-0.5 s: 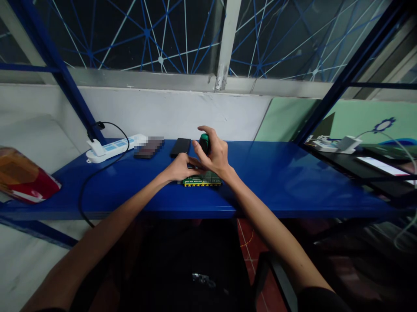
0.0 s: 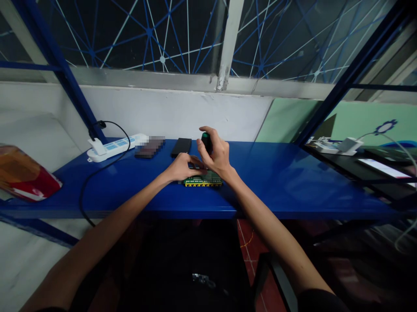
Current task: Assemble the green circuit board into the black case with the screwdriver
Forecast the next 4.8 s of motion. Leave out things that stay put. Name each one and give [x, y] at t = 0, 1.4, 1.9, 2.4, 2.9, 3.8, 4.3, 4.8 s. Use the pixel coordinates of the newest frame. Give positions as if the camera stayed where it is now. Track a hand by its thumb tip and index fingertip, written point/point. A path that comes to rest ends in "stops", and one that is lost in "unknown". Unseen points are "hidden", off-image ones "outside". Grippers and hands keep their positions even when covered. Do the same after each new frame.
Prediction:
left hand: [206, 173]/[206, 170] [205, 175]/[207, 175] [205, 174]/[206, 172] [205, 175]/[207, 174] [205, 174]/[207, 173] [206, 173]/[208, 175] [206, 173]/[209, 176] [184, 146]/[187, 144]
right hand: [201, 141]/[199, 131] [202, 142]/[199, 132] [200, 142]/[198, 133] [202, 141]/[199, 132] [201, 141]/[199, 133] [197, 142]/[200, 134] [199, 144]/[202, 129] [204, 135]/[211, 126]

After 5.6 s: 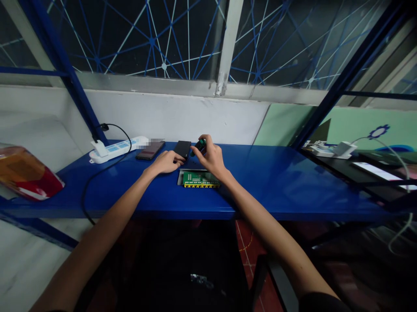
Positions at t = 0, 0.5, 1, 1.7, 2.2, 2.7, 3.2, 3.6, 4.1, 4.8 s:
left hand: [178, 165]/[186, 161] [180, 163]/[185, 158] [184, 159]/[184, 160] [187, 160]/[186, 157] [193, 167]/[193, 169] [193, 169]/[193, 173] [192, 171]/[192, 174] [191, 167]/[191, 167] [190, 166]/[192, 167] [191, 164]/[193, 163]
right hand: [193, 147]/[198, 141] [196, 144]/[202, 138] [201, 138]/[209, 133] [202, 137]/[209, 131] [199, 141]/[205, 126] [195, 143]/[198, 130] [197, 143]/[194, 131] [187, 140]/[187, 131] [191, 138]/[186, 129] [192, 139]/[191, 128]

